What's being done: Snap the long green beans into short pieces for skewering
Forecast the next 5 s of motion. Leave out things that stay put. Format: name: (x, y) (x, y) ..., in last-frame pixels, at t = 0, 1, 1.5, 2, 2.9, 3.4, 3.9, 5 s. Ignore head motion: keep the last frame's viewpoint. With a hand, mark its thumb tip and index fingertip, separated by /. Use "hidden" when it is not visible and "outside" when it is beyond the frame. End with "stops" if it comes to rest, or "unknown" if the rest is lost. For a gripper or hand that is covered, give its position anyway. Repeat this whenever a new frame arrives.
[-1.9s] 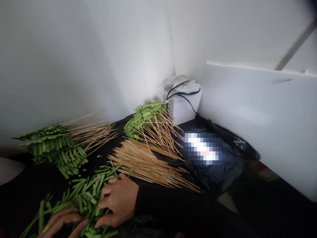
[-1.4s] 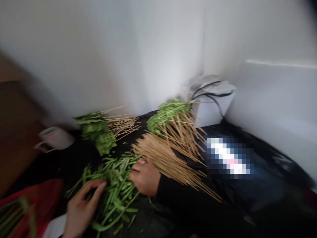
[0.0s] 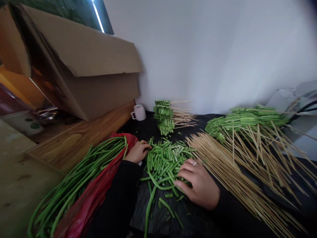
long green bean: (158, 186) (159, 145) (164, 128) (176, 138) (203, 154) (201, 156) (203, 153) (187, 163)
left hand: (147, 151)/(152, 150) (141, 134)/(140, 132) unknown
right hand: (175, 182)/(178, 181) (175, 180)/(176, 176) (210, 153)/(209, 147) (214, 146)/(206, 136) (194, 154)/(191, 155) (192, 156)/(190, 158) (194, 153)/(195, 153) (195, 166)/(187, 167)

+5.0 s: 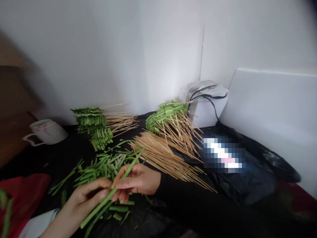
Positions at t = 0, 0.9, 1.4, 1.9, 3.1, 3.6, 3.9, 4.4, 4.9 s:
long green bean: (121, 180) (150, 141) (154, 154) (149, 149) (167, 156) (171, 154) (168, 141) (140, 128) (95, 138)
right hand: (117, 186)/(115, 188) (131, 170)/(128, 172) (122, 172)/(121, 175) (122, 169)/(122, 168) (124, 167)/(123, 167) (124, 168)/(126, 171) (119, 174)/(126, 180) (111, 191)/(118, 199) (116, 195)/(122, 201)

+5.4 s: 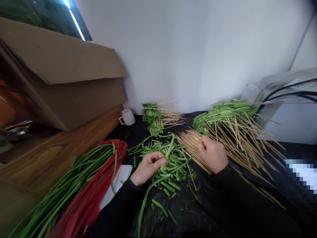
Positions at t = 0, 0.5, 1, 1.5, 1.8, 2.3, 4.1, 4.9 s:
long green bean: (166, 136) (175, 133) (173, 131) (199, 143) (200, 143) (189, 148) (194, 146) (189, 145)
handful of short green bean pieces: hidden hidden hidden (160, 165) (159, 161) (145, 152) hidden (161, 161)
left hand: (168, 160)/(166, 165) (174, 170)/(171, 173) (176, 175)/(172, 177) (165, 155)/(165, 160) (162, 152)/(161, 157) (147, 142)/(148, 149) unknown
right hand: (201, 143)/(200, 148) (180, 150)/(181, 156) (177, 155)/(178, 158) (179, 153)/(182, 156) (177, 155)/(179, 156) (168, 169)/(171, 171) (177, 159)/(180, 161) (173, 165)/(173, 169)

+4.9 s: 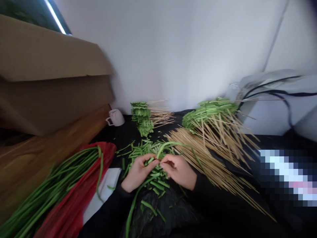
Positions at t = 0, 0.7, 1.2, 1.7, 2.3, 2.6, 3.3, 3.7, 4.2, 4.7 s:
long green bean: (176, 143) (148, 123) (173, 141) (165, 140) (198, 149) (185, 158) (196, 156) (181, 155) (170, 146) (181, 164)
handful of short green bean pieces: (149, 161) (135, 167) (147, 164) (147, 164) (141, 158) (142, 159) (135, 155) (146, 162) (150, 168) (147, 160)
left hand: (158, 161)/(158, 161) (140, 151)/(138, 155) (159, 172)/(158, 170) (157, 169)/(158, 169) (153, 158)/(151, 162) (148, 155)/(148, 158) (138, 146)/(139, 151) (156, 164)/(155, 166) (160, 174)/(161, 178) (152, 154)/(153, 160)
right hand: (160, 165)/(161, 169) (171, 153)/(169, 151) (166, 149)/(166, 153) (161, 156)/(164, 157) (163, 157)/(163, 157) (158, 166)/(158, 164) (163, 163)/(162, 165) (162, 173)/(164, 173) (162, 160)/(162, 162) (161, 163)/(162, 165)

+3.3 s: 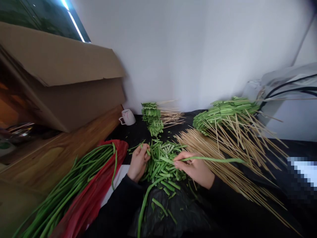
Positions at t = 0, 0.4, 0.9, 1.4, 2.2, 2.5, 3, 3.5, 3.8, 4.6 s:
long green bean: (211, 159) (194, 157) (183, 147) (194, 166) (197, 187) (198, 190) (208, 169) (204, 163) (204, 156) (216, 177)
handful of short green bean pieces: (148, 153) (158, 161) (162, 167) (159, 159) (155, 153) (158, 157) (156, 161) (158, 159) (152, 153) (159, 163)
left hand: (151, 145)/(151, 149) (168, 164)/(166, 166) (173, 174)/(173, 178) (164, 154)/(165, 159) (161, 150)/(163, 155) (167, 157)/(166, 159) (163, 157)/(162, 159) (168, 160)/(168, 159) (162, 152)/(161, 156) (171, 166)/(167, 169)
right hand: (175, 164)/(174, 165) (174, 173)/(176, 173) (174, 160)/(174, 162) (174, 163)/(174, 165) (168, 171)/(167, 171) (171, 169)/(168, 173) (183, 155)/(182, 158) (176, 162)/(175, 162) (181, 151)/(181, 153) (178, 153)/(181, 158)

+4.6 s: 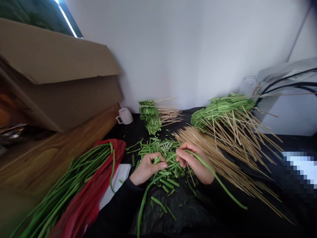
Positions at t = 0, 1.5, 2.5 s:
long green bean: (213, 173) (193, 145) (182, 140)
handful of short green bean pieces: (157, 161) (146, 157) (157, 162)
left hand: (169, 164)/(165, 166) (149, 143)/(149, 150) (169, 167)/(165, 169)
right hand: (176, 150)/(178, 155) (169, 165)/(172, 168) (172, 158)/(176, 159)

